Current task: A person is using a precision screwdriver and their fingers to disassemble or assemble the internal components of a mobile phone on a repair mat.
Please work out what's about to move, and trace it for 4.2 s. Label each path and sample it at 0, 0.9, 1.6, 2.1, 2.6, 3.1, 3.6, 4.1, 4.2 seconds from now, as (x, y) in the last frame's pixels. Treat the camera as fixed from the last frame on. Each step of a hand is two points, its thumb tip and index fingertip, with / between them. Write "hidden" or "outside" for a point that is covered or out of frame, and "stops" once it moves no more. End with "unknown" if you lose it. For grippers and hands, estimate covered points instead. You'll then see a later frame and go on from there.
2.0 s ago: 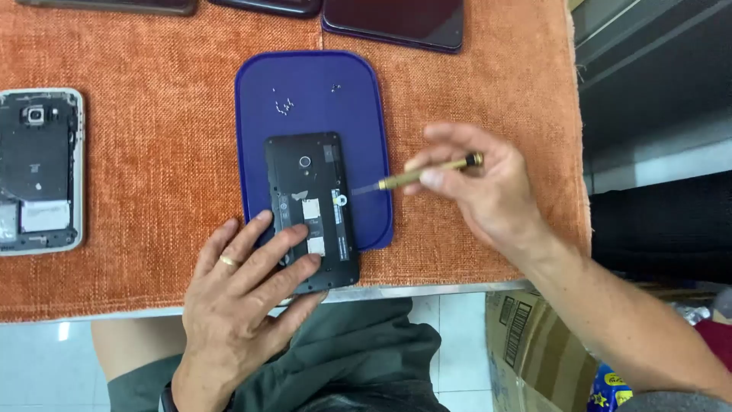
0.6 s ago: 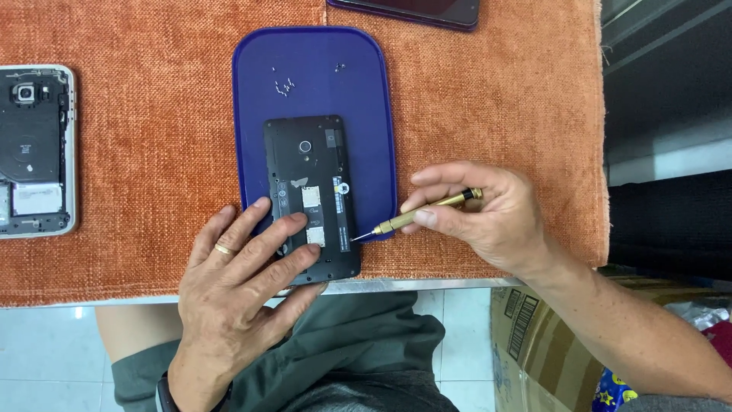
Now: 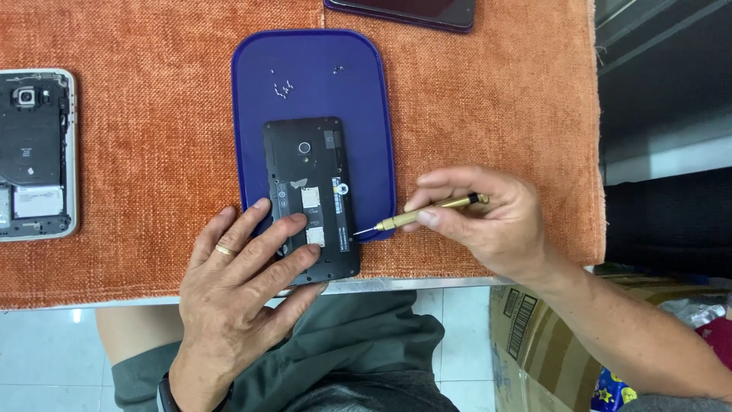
gold precision screwdriver: (423, 214) (412, 229) hidden hidden hidden hidden hidden hidden hidden
right hand: (424, 219)/(418, 186) (406, 239)/(396, 200) (317, 246)/(298, 228) (338, 242)/(287, 243) (342, 261)/(295, 263) (352, 248)/(292, 270) (313, 239)/(293, 234) (318, 244)/(309, 237) (313, 244)/(310, 241)

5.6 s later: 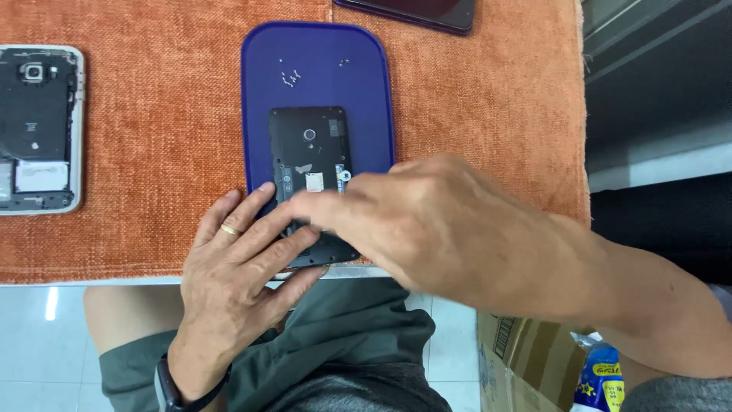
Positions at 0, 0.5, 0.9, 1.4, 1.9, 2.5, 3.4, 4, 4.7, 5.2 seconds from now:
black smartphone with back cover removed: (315, 187) (313, 188) (313, 188) (313, 188) (312, 188) (313, 189) (312, 188) (311, 176) (310, 175) (293, 175)
left hand: (324, 263)/(316, 229) (325, 264)/(312, 232) (323, 267)/(313, 234) (321, 265)/(311, 232) (322, 266)/(314, 233) (322, 267)/(316, 234) (321, 265)/(314, 228) (314, 256)/(304, 233) (338, 254)/(320, 210) (337, 247)/(298, 215)
right hand: (333, 216)/(291, 205) (348, 246)/(282, 214) (342, 235)/(286, 214) (347, 242)/(289, 219) (338, 234)/(284, 212) (340, 242)/(283, 221) (340, 244)/(295, 238) (341, 252)/(286, 242) (329, 242)/(334, 222) (341, 215)/(323, 225)

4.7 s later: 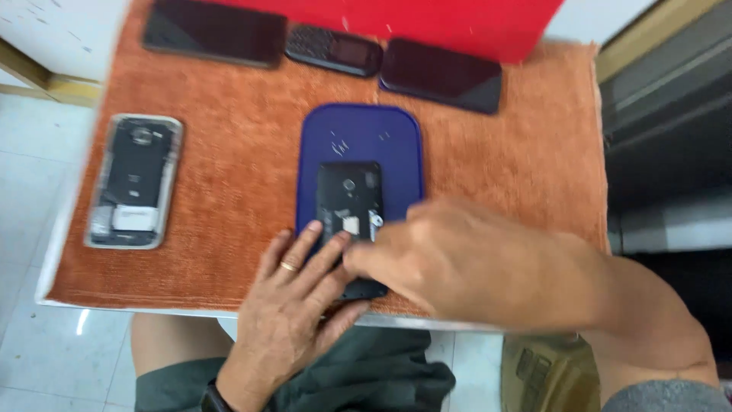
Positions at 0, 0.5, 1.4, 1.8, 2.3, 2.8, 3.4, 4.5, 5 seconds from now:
black smartphone with back cover removed: (351, 229) (336, 228) stops
left hand: (369, 303)/(357, 261) (370, 296)/(337, 263) (354, 303)/(337, 262) (354, 300)/(332, 262) (355, 300)/(338, 259) (355, 298)/(335, 262) (349, 298)/(326, 267) (353, 300)/(335, 262) (354, 299)/(334, 263)
right hand: (367, 294)/(372, 276) (378, 270)/(362, 278) (335, 246)/(347, 242) (344, 273)/(349, 274) (385, 270)/(396, 282) (389, 266)/(373, 291) (374, 257)/(371, 276) (324, 315)/(335, 260) (378, 258)/(400, 271)

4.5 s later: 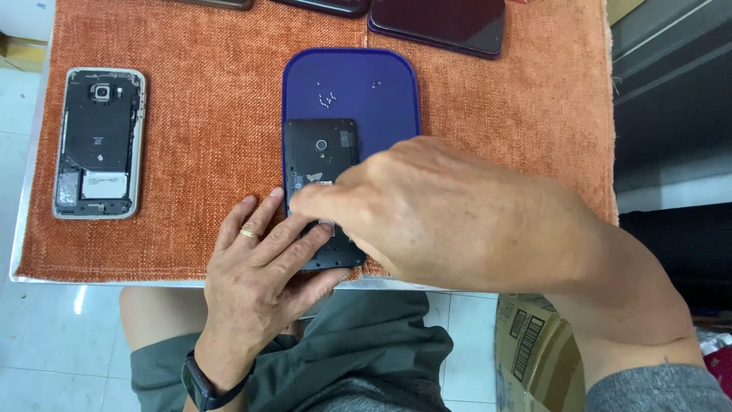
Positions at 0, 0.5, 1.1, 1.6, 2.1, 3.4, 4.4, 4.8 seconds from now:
right hand: (319, 281)/(328, 224) (375, 220)/(399, 232) (350, 242)/(355, 254) (345, 243)/(366, 262) (349, 246)/(377, 244) (367, 234)/(352, 240) (360, 248)/(345, 267) (369, 224)/(351, 239)

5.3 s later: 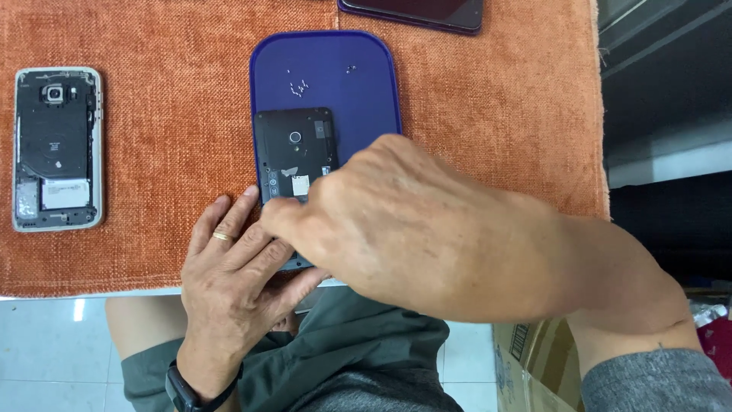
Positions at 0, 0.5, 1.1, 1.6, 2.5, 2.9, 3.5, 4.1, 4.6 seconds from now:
left hand: (331, 259)/(299, 230) (333, 257)/(307, 227) (335, 258)/(312, 222) (333, 259)/(309, 225) stops
right hand: (322, 232)/(321, 235) (309, 225)/(344, 248) (341, 228)/(339, 246) (307, 232)/(325, 234) (332, 224)/(335, 227) (328, 233)/(348, 251) (327, 227)/(335, 240) (338, 214)/(327, 230) (330, 230)/(347, 248)

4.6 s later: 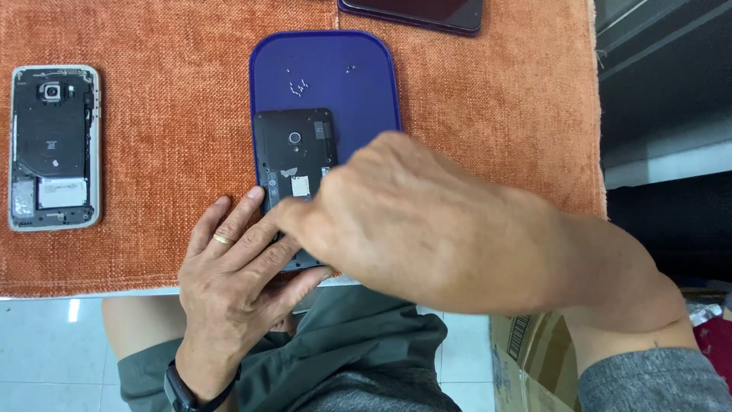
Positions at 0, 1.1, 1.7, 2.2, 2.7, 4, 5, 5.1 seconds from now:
right hand: (330, 229)/(346, 247) (326, 226)/(333, 235) (343, 238)/(329, 257) (326, 216)/(325, 224) (322, 239)/(311, 256) (327, 249)/(346, 261) (358, 238)/(344, 267) (307, 229)/(334, 245)

